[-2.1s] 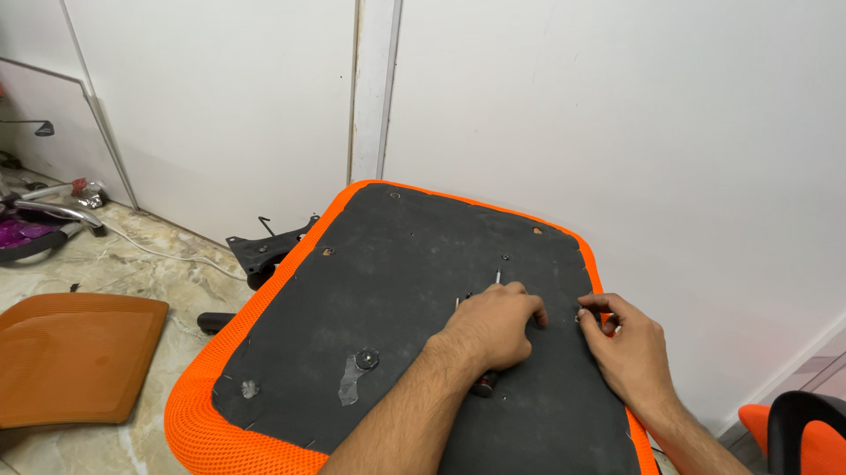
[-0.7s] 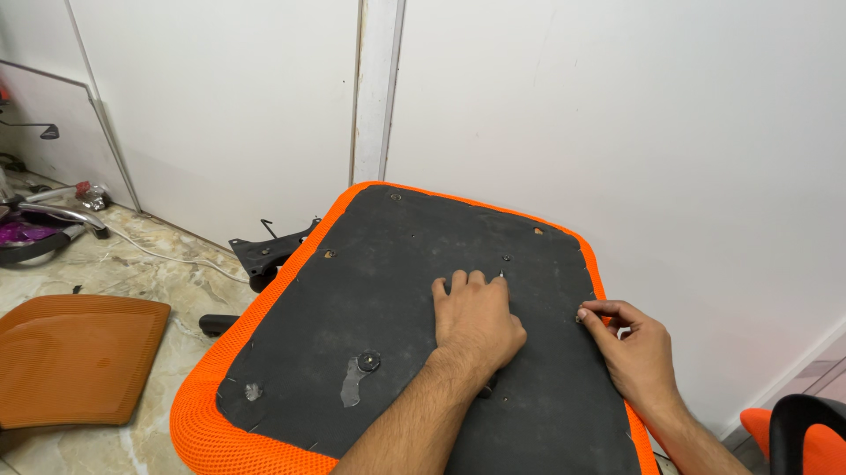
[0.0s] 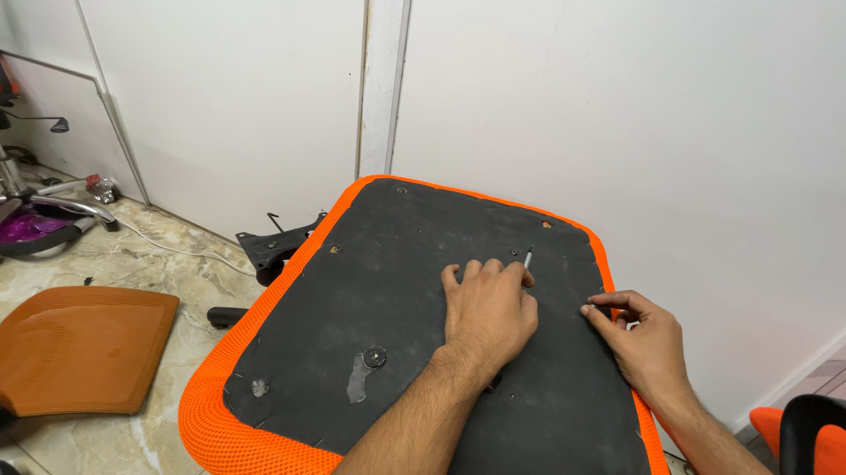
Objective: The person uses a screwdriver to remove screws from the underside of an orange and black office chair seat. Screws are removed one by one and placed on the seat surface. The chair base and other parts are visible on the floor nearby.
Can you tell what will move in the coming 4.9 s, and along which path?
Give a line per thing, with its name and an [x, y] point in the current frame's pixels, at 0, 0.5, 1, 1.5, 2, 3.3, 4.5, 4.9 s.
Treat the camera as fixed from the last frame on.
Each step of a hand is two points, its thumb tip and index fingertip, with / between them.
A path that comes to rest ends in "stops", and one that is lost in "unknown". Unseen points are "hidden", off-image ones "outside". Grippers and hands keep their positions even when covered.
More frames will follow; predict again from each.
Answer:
left hand: [521, 301]/[521, 285] [527, 296]/[530, 283] [529, 282]/[534, 270] [524, 270]/[531, 254] stops

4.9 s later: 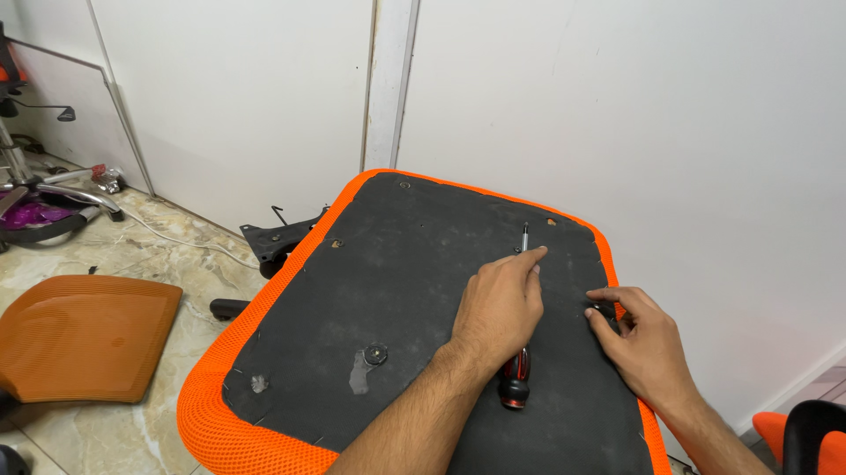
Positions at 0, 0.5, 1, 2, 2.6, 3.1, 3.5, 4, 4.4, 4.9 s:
red and black screwdriver: [518, 321] [519, 321] [520, 321] [523, 321] [583, 302] [584, 321] [633, 307] [657, 282] [666, 280] [673, 287]
left hand: [533, 270]/[538, 253] [534, 270]/[539, 253] [535, 269]/[539, 253] [535, 276]/[544, 254] [572, 239]/[571, 213] [573, 269]/[578, 242] [570, 315]/[568, 257] [607, 346]/[604, 303] [596, 326]/[595, 309] [593, 331]/[595, 312]
right hand: [591, 315]/[592, 299] [591, 315]/[590, 304] [590, 315]/[591, 303] [589, 313]/[582, 302] [555, 345]/[599, 280] [561, 351]/[575, 305] [609, 299]/[612, 285] [642, 288]/[654, 267] [661, 271]/[691, 248] [687, 265]/[707, 246]

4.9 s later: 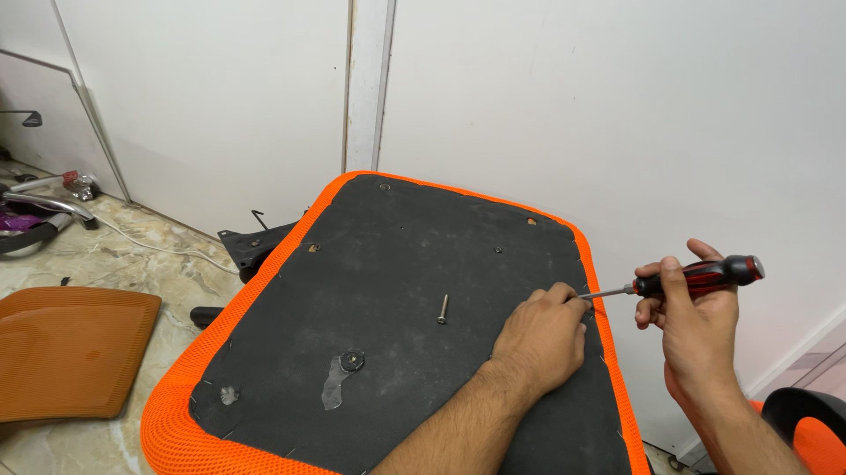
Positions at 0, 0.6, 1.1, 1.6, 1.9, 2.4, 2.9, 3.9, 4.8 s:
red and black screwdriver: [657, 284] [660, 281] [660, 268] [662, 268] [662, 267] [657, 265] [650, 252] [641, 242] [632, 240]
left hand: [579, 330]/[580, 311] [573, 327]/[579, 312] [568, 323]/[576, 312] [566, 320]/[575, 313] [565, 319]/[573, 312] [561, 313]/[571, 297] [559, 317]/[571, 294] [565, 327]/[576, 294] [573, 329]/[577, 295]
right hand: [670, 262]/[689, 243] [669, 254]/[695, 235] [656, 260]/[702, 225] [658, 259]/[709, 221] [659, 259]/[710, 222] [651, 255]/[704, 215] [652, 251]/[684, 208] [643, 234]/[664, 206] [634, 239]/[699, 175]

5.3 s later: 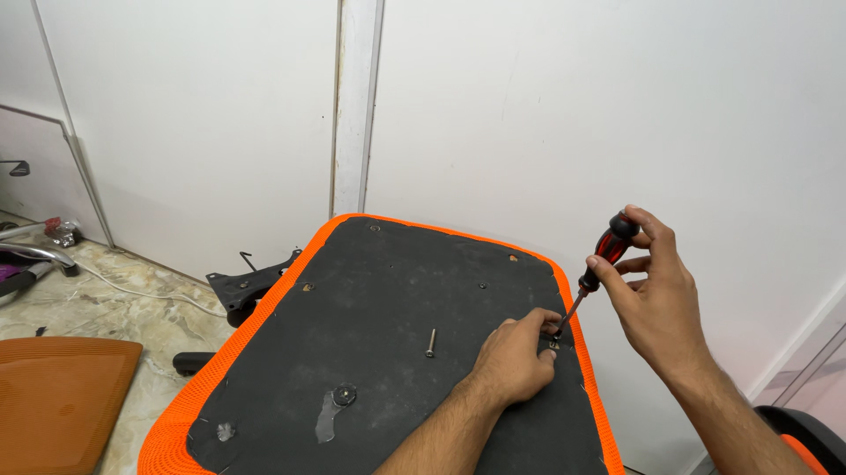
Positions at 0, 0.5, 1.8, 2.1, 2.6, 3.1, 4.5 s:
red and black screwdriver: [598, 269] [598, 274] [560, 357] [537, 329] [525, 351] stops
left hand: [548, 357]/[552, 322] [562, 349]/[549, 326] [584, 334]/[552, 308] [542, 340]/[532, 292] [533, 344]/[538, 318] [530, 349]/[537, 319] [476, 429]/[482, 381]
right hand: [599, 265]/[633, 215] [604, 264]/[636, 213] [575, 320]/[592, 295] [567, 328]/[564, 306] [551, 345]/[556, 328] [554, 340]/[556, 319] [556, 341]/[553, 330]

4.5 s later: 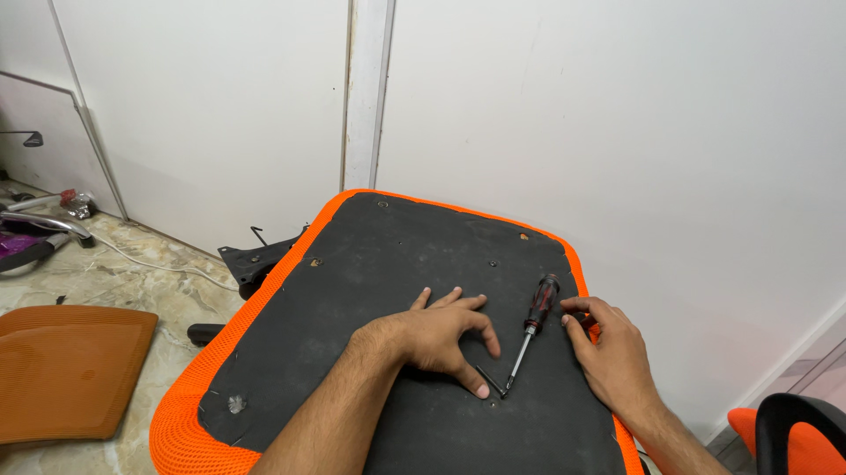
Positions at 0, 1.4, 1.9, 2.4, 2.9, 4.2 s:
left hand: [484, 404]/[491, 358] [491, 321]/[470, 303] [480, 317]/[493, 313] [486, 336]/[504, 321] [496, 320]/[498, 316] [484, 318]/[480, 311]

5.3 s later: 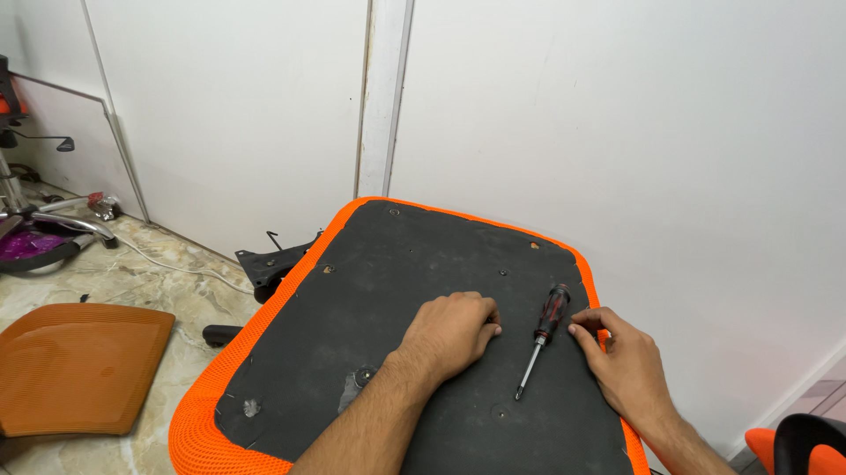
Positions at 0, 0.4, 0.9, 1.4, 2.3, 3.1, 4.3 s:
left hand: [497, 331]/[491, 332] [507, 342]/[494, 335] [511, 347]/[492, 341] [505, 323]/[498, 321] [489, 308]/[495, 305] [490, 309]/[499, 303] [517, 365]/[524, 355]

